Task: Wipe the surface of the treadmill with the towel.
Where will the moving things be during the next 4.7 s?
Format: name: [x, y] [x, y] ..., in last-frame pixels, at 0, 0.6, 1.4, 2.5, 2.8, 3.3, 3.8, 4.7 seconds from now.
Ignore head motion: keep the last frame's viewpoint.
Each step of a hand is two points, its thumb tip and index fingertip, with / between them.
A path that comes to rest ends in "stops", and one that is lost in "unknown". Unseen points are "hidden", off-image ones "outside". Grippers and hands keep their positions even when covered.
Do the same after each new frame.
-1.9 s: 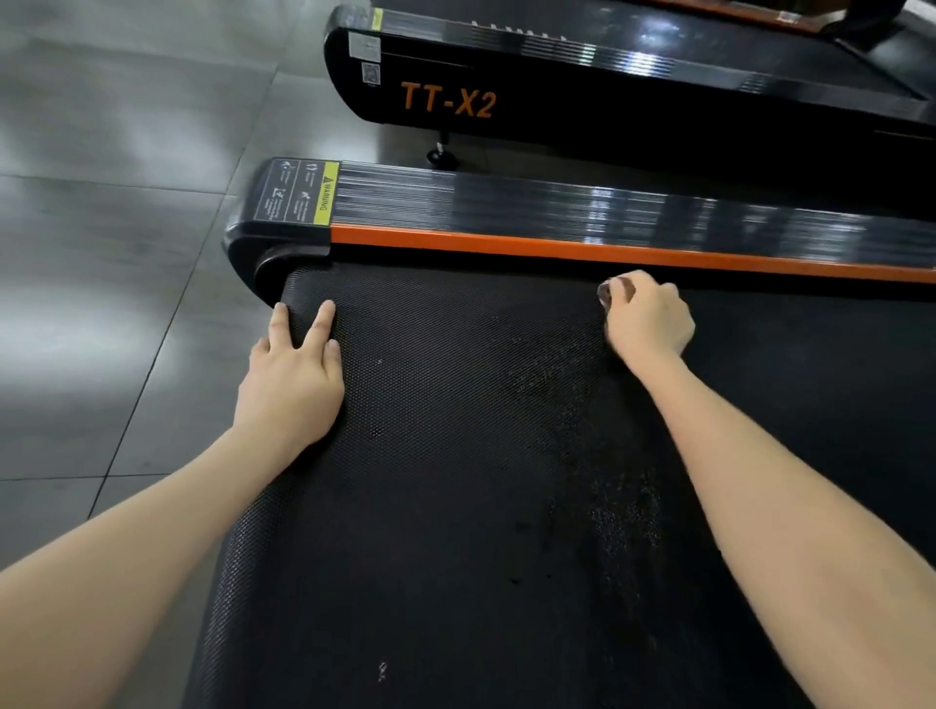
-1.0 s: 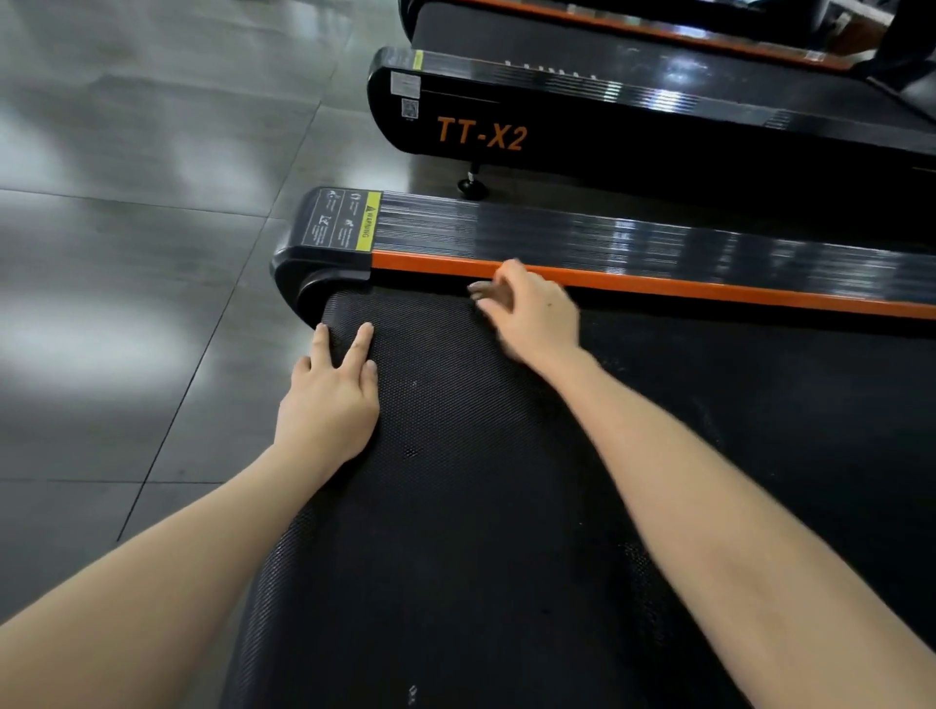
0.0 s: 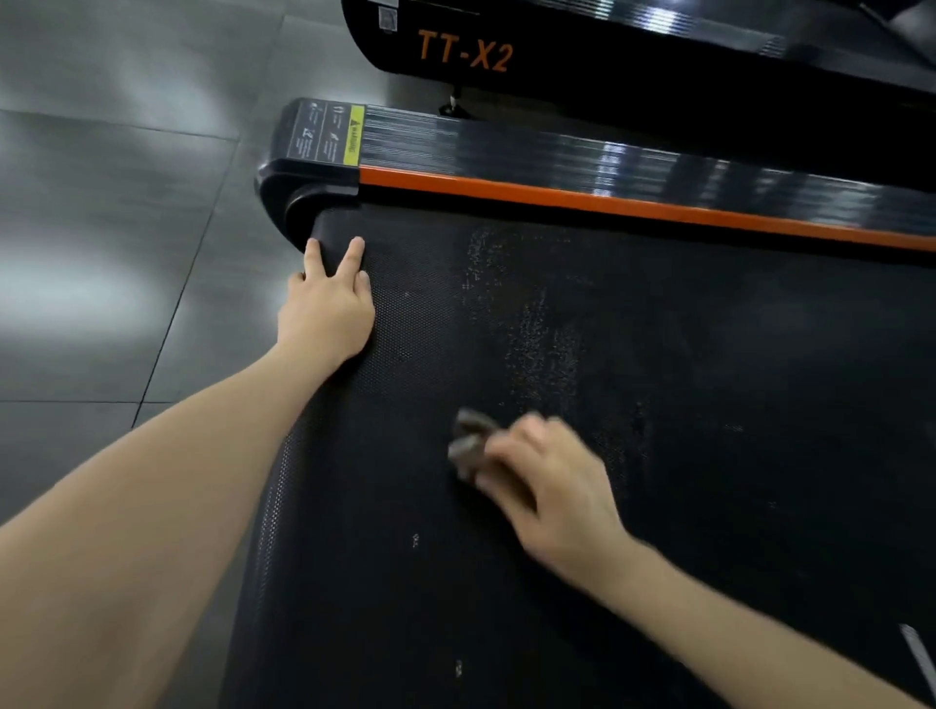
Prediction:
small brown towel: [480, 446] [561, 340] [566, 536] [429, 678] [422, 462] outside [314, 542] [442, 289]
left hand: [361, 269]/[353, 234] [357, 332]/[346, 290] [317, 561]/[303, 492] [312, 561]/[302, 490] [314, 560]/[303, 490] [213, 625]/[244, 564] [150, 623]/[216, 572] [278, 451]/[267, 410]
right hand: [479, 462]/[480, 452] [569, 339]/[582, 336] [568, 561]/[578, 549] outside/[425, 669] [405, 467]/[425, 444] outside [306, 544]/[323, 519] [436, 283]/[445, 273]

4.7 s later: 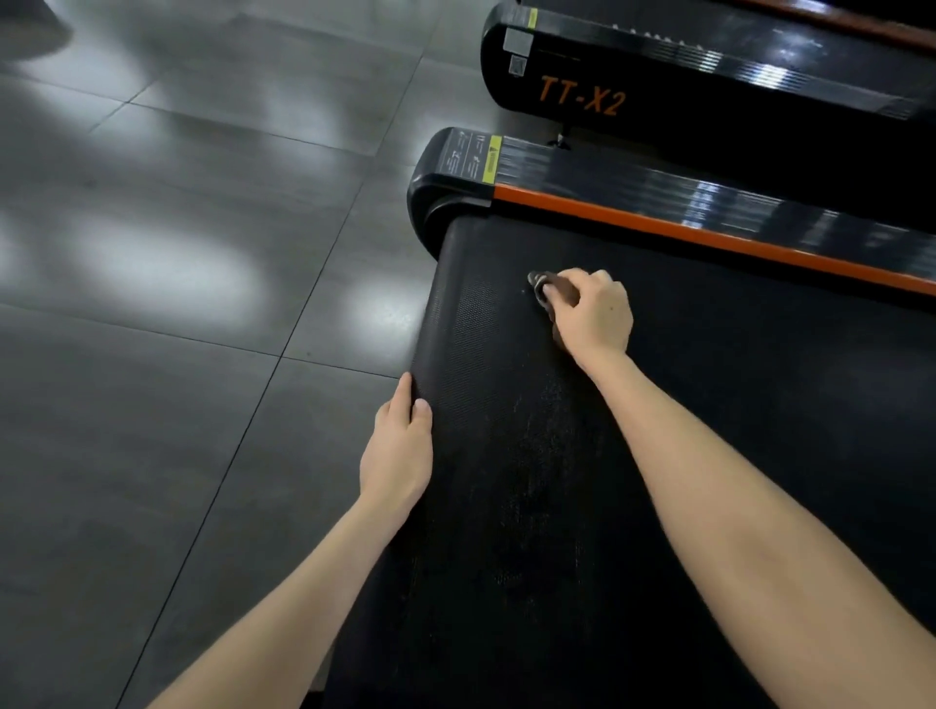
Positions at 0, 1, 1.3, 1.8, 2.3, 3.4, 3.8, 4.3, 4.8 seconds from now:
small brown towel: [553, 291] [486, 326] [534, 245] [518, 293] [592, 301] [530, 294] [572, 518] [535, 566] [484, 412]
left hand: [414, 396]/[405, 365] [478, 368]/[429, 315] [481, 369]/[429, 312] [480, 367]/[429, 313] [480, 364]/[430, 312] [480, 325]/[436, 292] [442, 423]/[426, 368] [396, 504]/[412, 437] [338, 539]/[360, 482]
right hand: [550, 284]/[557, 279] [474, 338]/[476, 327] [519, 246]/[526, 238] [504, 298]/[508, 287] [592, 297]/[599, 265] [524, 321]/[512, 309] [598, 563]/[565, 512] [551, 628]/[506, 562] [462, 453]/[438, 398]

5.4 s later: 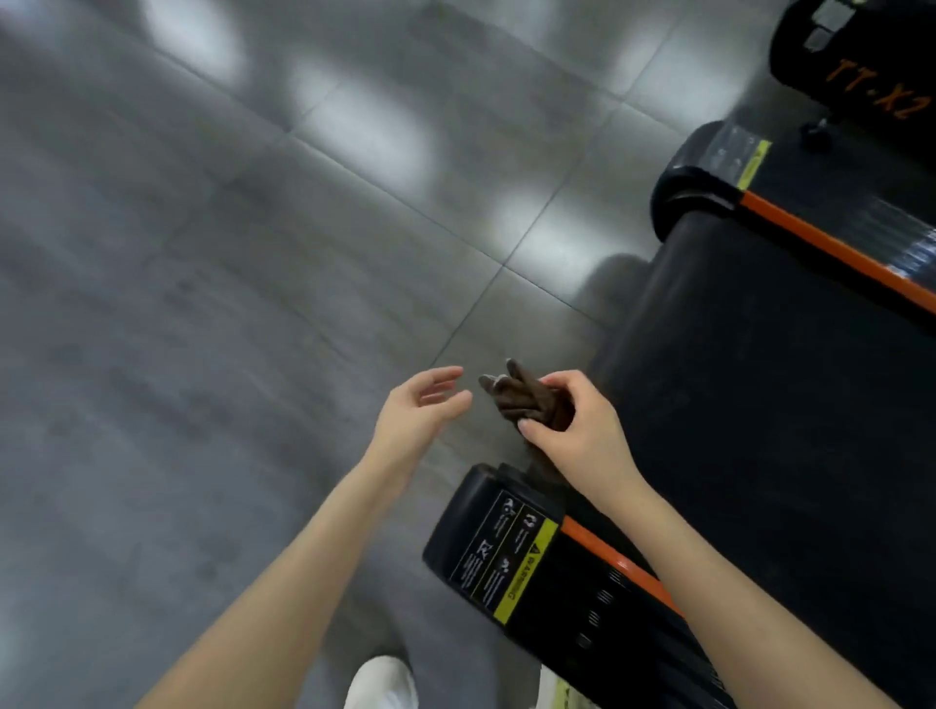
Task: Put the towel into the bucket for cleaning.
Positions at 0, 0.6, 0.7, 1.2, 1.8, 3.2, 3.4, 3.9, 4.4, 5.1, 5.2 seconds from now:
small brown towel: [529, 401] [136, 317] outside outside outside outside outside outside outside outside outside
left hand: [471, 397]/[467, 369] [102, 309]/[50, 286] outside outside unknown
right hand: [520, 419]/[532, 386] [165, 319]/[118, 276] outside outside outside outside outside outside outside outside outside

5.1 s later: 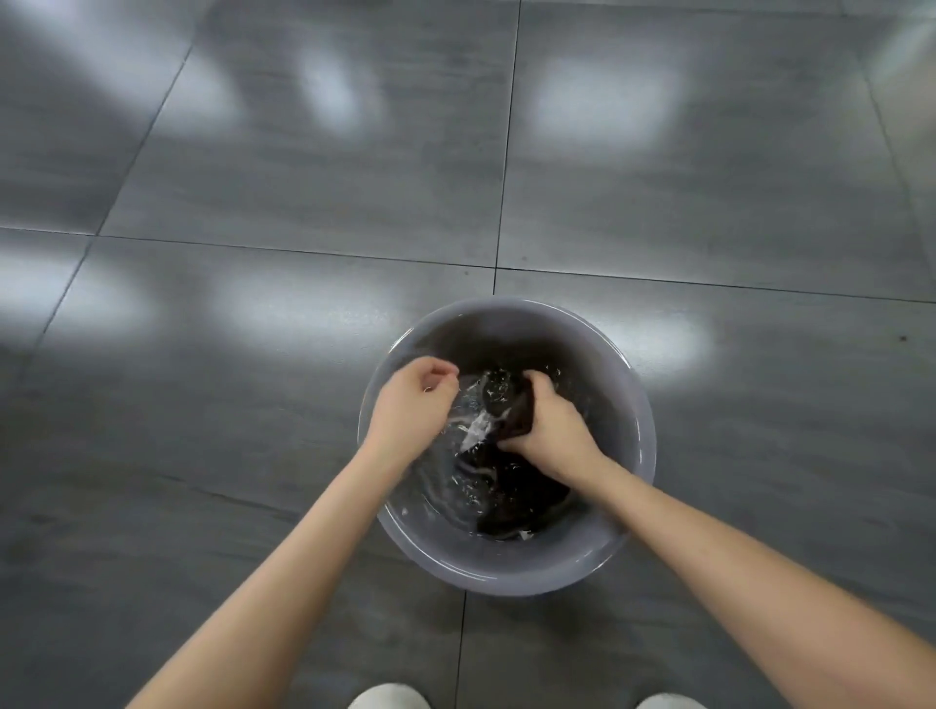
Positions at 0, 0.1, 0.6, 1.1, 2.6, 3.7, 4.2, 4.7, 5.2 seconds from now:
small brown towel: [507, 439] [506, 429] [492, 458] [499, 457] [488, 451] [487, 431] [474, 431] hidden hidden
left hand: [452, 373]/[465, 371] [459, 386]/[462, 393] [472, 399]/[498, 420] [463, 396]/[471, 414] [453, 391]/[485, 432] [459, 382]/[469, 409] [460, 379]/[443, 379] unknown
right hand: [499, 438]/[525, 367] [485, 430]/[514, 399] [504, 422]/[502, 462] [507, 414]/[508, 436] [504, 427]/[498, 464] [513, 393]/[503, 430] [483, 397]/[497, 414] unknown

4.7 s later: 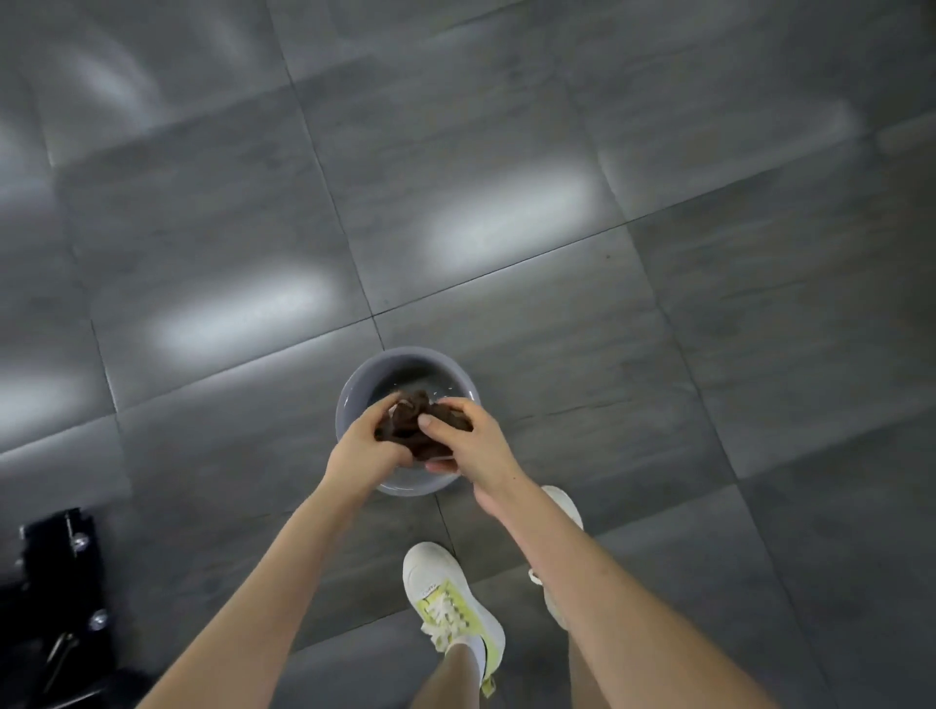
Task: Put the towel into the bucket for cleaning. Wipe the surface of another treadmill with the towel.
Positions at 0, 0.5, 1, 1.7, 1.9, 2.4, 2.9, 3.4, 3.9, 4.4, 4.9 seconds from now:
small brown towel: [420, 427] outside outside hidden outside outside outside outside outside outside outside
left hand: [415, 459]/[414, 394] outside unknown
right hand: [421, 422]/[427, 408] outside unknown

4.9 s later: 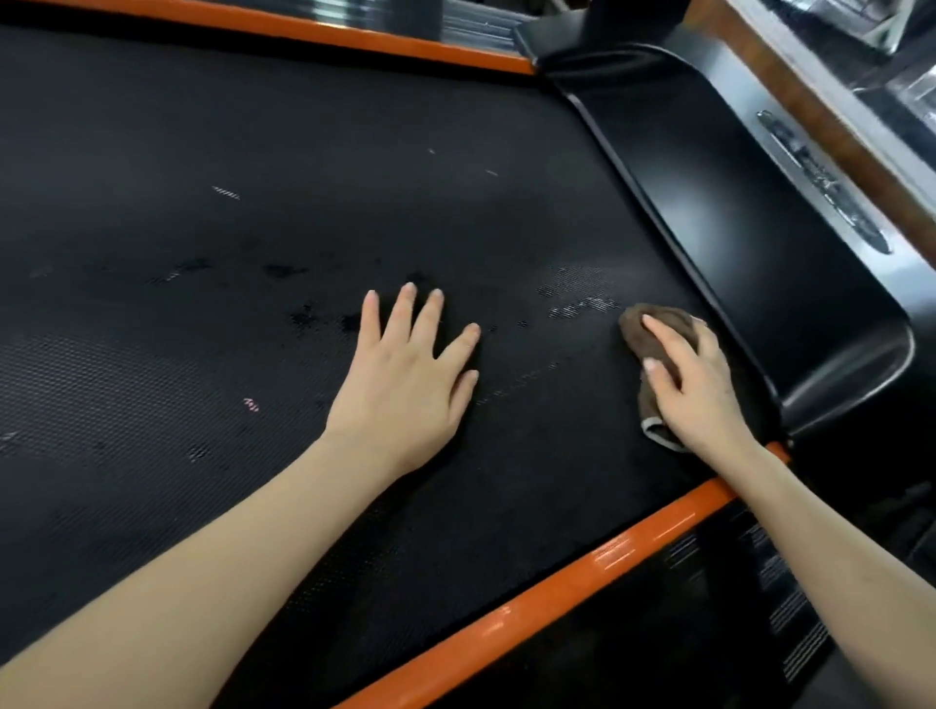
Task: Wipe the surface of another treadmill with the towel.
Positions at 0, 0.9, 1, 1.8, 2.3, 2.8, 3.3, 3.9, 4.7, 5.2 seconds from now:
small brown towel: [658, 355] [696, 322] [685, 324] [644, 245] [616, 220] [599, 198] [626, 201] [586, 162] [573, 151] [571, 136]
left hand: [475, 366]/[475, 308] [509, 357]/[490, 324] [508, 357]/[489, 326] [429, 243]/[415, 216] [426, 251]/[408, 230] [424, 254]/[408, 233] [423, 254]/[409, 233] [445, 199]/[426, 175] stops
right hand: [639, 358]/[642, 318] [686, 327]/[692, 301] [666, 330]/[667, 312] [633, 241]/[639, 229] [590, 224]/[600, 209] [582, 198]/[586, 188] [618, 197]/[625, 197] [576, 150]/[582, 158] [560, 142]/[565, 131] [557, 125]/[559, 125]

